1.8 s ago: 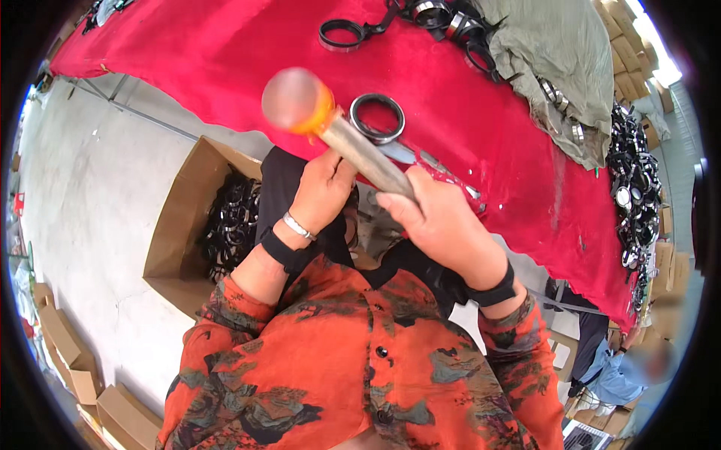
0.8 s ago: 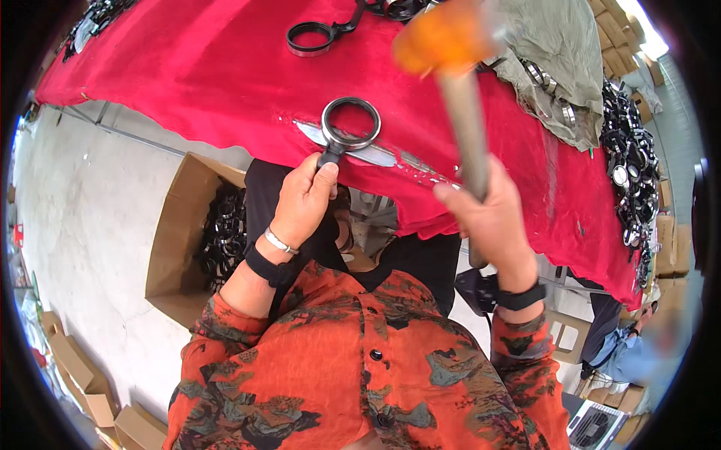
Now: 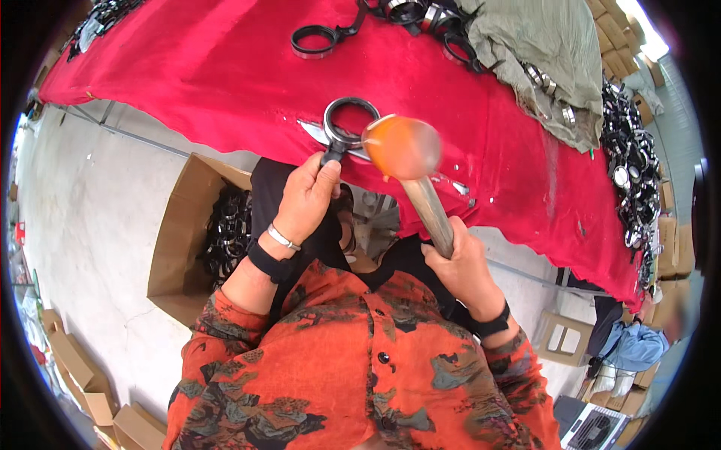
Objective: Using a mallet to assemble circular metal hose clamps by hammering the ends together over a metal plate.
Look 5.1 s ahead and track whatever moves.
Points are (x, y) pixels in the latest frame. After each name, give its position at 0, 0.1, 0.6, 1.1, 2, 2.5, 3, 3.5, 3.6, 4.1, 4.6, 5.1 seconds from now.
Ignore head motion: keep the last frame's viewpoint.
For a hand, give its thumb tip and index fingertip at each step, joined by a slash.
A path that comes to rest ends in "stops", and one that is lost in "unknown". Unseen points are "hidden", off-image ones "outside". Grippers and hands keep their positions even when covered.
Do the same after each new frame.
orange-headed mallet with wooden handle: (418, 187) (435, 162) (408, 95) (412, 111) (452, 200) (429, 196) (425, 188) (422, 135) (443, 119) (445, 116) (459, 178) (435, 189)
black and silver ring clamp: (349, 126) (347, 127) (354, 129) (351, 131) (386, 162) (356, 133) (341, 127) (358, 133) (358, 135) (358, 139) (270, 184) hidden
left hand: (335, 162)/(335, 179) (336, 164)/(334, 180) (343, 168)/(337, 183) (340, 168)/(335, 181) (362, 205)/(352, 191) (339, 164)/(340, 179) (323, 161)/(330, 173) (340, 169)/(348, 174) (342, 171)/(347, 180) (342, 176)/(346, 184) (250, 226)/(251, 219) (345, 13)/outside
right hand: (426, 249)/(443, 232) (435, 241)/(452, 223) (426, 182)/(446, 164) (434, 183)/(451, 164) (421, 262)/(433, 250) (396, 260)/(413, 248) (403, 261)/(411, 243) (424, 203)/(442, 190) (432, 186)/(447, 184) (444, 199)/(462, 189) (447, 242)/(456, 235) (423, 248)/(431, 236)

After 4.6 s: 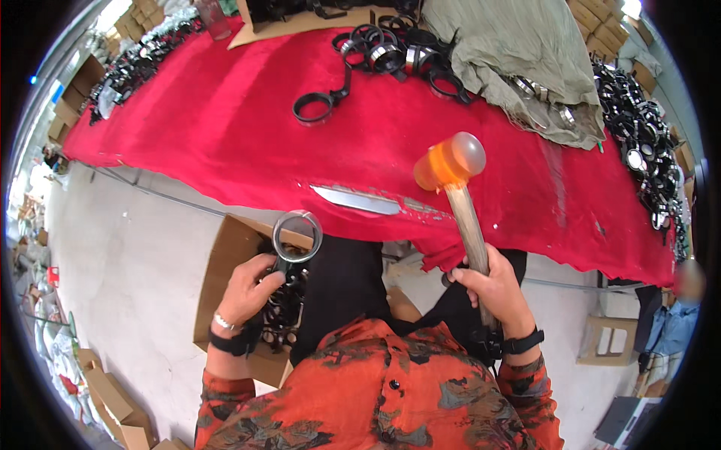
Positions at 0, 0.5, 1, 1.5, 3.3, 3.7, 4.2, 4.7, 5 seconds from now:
orange-headed mallet with wooden handle: (463, 210) (445, 223) (452, 223) (441, 198) (441, 211) (420, 197) (374, 131) (405, 157) (423, 169)
black and silver ring clamp: (314, 108) (314, 113) (350, 157) (353, 179) stops
left hand: (282, 275)/(282, 269) (337, 72)/(331, 59) (314, 197)/(317, 187) (337, 214)/(344, 224) (340, 217)/(346, 229) (341, 214)/(347, 227) (346, 219)/(342, 232) stops
right hand: (458, 272)/(468, 264) (438, 280)/(447, 268) (444, 285)/(451, 270) (434, 286)/(454, 266) (436, 274)/(450, 260) (431, 270)/(449, 255) (404, 210)/(420, 191) (426, 215)/(445, 201) (442, 232)/(457, 219)

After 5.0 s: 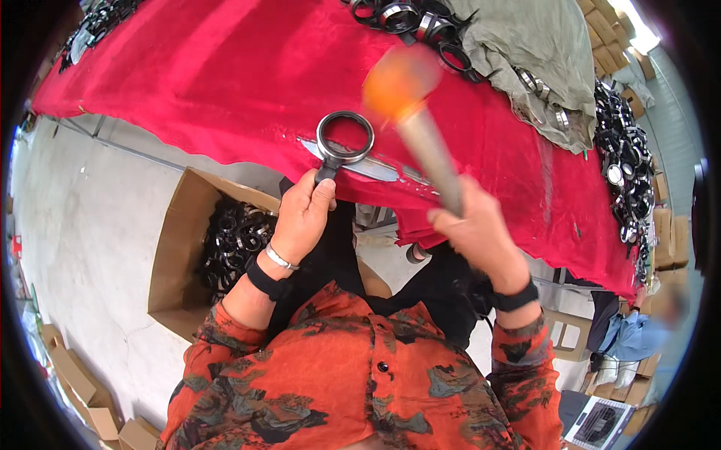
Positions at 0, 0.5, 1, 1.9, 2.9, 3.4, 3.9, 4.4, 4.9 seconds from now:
orange-headed mallet with wooden handle: (422, 137) (414, 122) (363, 122) (445, 176) (451, 144) (407, 107) (431, 161) (429, 191) (436, 205)
black and silver ring clamp: (454, 56) (454, 56) (454, 56) (454, 56) (454, 56) (454, 56) (454, 56) (454, 56) (422, 77)
left hand: (331, 180)/(327, 197) (327, 177)/(326, 194) (333, 180)/(327, 194) (322, 176)/(325, 189) (329, 190)/(332, 196) (335, 190)/(339, 198) (337, 187)/(343, 196) (216, 197)/(212, 195) (477, 78)/(485, 65)
right hand: (436, 207)/(451, 195) (438, 193)/(456, 179) (406, 186)/(420, 170) (432, 256)/(437, 238) (435, 235)/(443, 218) (411, 198)/(432, 188) (429, 226)/(441, 212) (429, 254)/(430, 243) (437, 265)/(429, 261)

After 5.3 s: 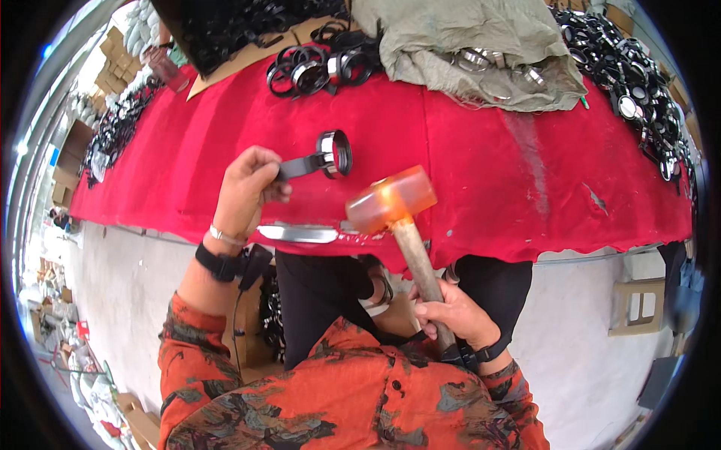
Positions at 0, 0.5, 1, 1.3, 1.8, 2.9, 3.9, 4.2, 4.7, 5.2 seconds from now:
orange-headed mallet with wooden handle: (410, 243) (364, 241) (353, 213) (277, 236) (327, 140) (305, 189) (362, 219) (365, 215) (307, 157) (290, 190)
black and silver ring clamp: (330, 155) (296, 208) (301, 206) stops
left hand: (274, 167)/(279, 161) (283, 253)/(296, 255) (291, 250)/(304, 255) (293, 249)/(303, 257) (290, 253)/(301, 260) (290, 251)/(301, 259) (291, 248)/(304, 255) (293, 248)/(305, 255) (295, 251)/(305, 259) (294, 252)/(304, 261)
right hand: (415, 308)/(412, 299) (383, 316)/(400, 287) (372, 308)/(389, 282) (324, 293)/(342, 269) (335, 225)/(363, 222) (333, 274)/(361, 254) (371, 295)/(395, 279) (369, 292)/(388, 279) (328, 237)/(361, 222) (334, 247)/(356, 225)

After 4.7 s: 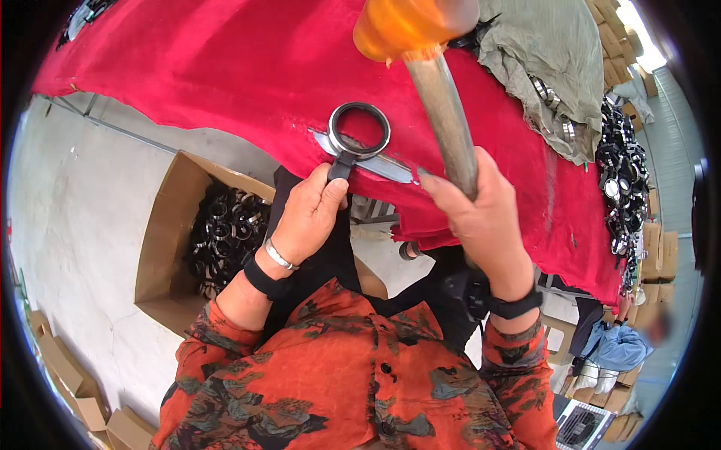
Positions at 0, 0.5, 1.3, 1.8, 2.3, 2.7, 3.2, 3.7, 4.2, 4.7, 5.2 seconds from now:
orange-headed mallet with wooden handle: (437, 90) (386, 109) (449, 199) (451, 210) (467, 167) (461, 169) (428, 199) (437, 192) (444, 196) (453, 205) (465, 218)
black and silver ring clamp: (358, 132) (358, 132) (357, 135) (365, 166) (358, 144) hidden hidden hidden hidden hidden hidden
black and silver ring clamp: (422, 12) (422, 12) (422, 12) (422, 12) (422, 12) (422, 12) (414, 9) (415, 52) (416, 74) (464, 97) (444, 124)
black and silver ring clamp: outside outside outside outside outside outside outside outside (370, 41) stops
left hand: (342, 178)/(339, 191) (341, 179)/(339, 192) (328, 184)/(335, 178) (330, 219)/(345, 193) (336, 187)/(343, 190) (207, 217)/(206, 215) (393, 12)/outside (399, 28)/(417, 30) (414, 47)/(408, 47) (448, 127)/(431, 114) (402, 137)/(399, 147)
right hand: (426, 181)/(452, 179) (419, 192)/(447, 180) (433, 268)/(437, 262) (433, 271)/(434, 265) (445, 248)/(448, 234) (452, 238)/(451, 233) (423, 258)/(426, 247) (427, 256)/(424, 249) (428, 261)/(429, 252) (439, 272)/(439, 260) (445, 284)/(446, 268)

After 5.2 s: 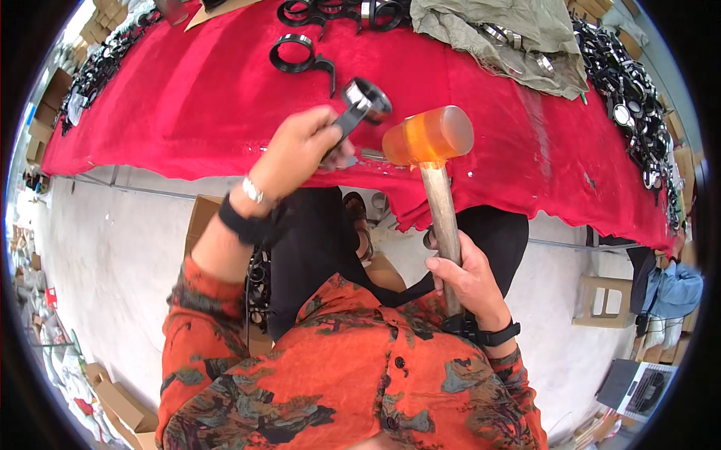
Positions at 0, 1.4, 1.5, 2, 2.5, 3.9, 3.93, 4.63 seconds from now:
orange-headed mallet with wooden handle: (437, 187) (392, 138) (403, 134) (438, 135) (441, 199) (423, 114) (407, 131) (428, 194)
black and silver ring clamp: (365, 102) (350, 145) (346, 146) (342, 146) (344, 145) (348, 146) (349, 144) (343, 144)
left hand: (338, 128)/(341, 138) (330, 183)/(337, 201) (328, 183)/(336, 201) (322, 181)/(333, 199) (331, 180)/(341, 196) (331, 182)/(337, 199) (332, 182)/(339, 198) (325, 178)/(336, 196)
right hand: (430, 260)/(434, 243) (398, 197)/(419, 194) (407, 194)/(426, 194) (433, 210)/(444, 212) (424, 259)/(442, 245) (410, 196)/(432, 193) (409, 200)/(430, 197) (425, 249)/(447, 238)

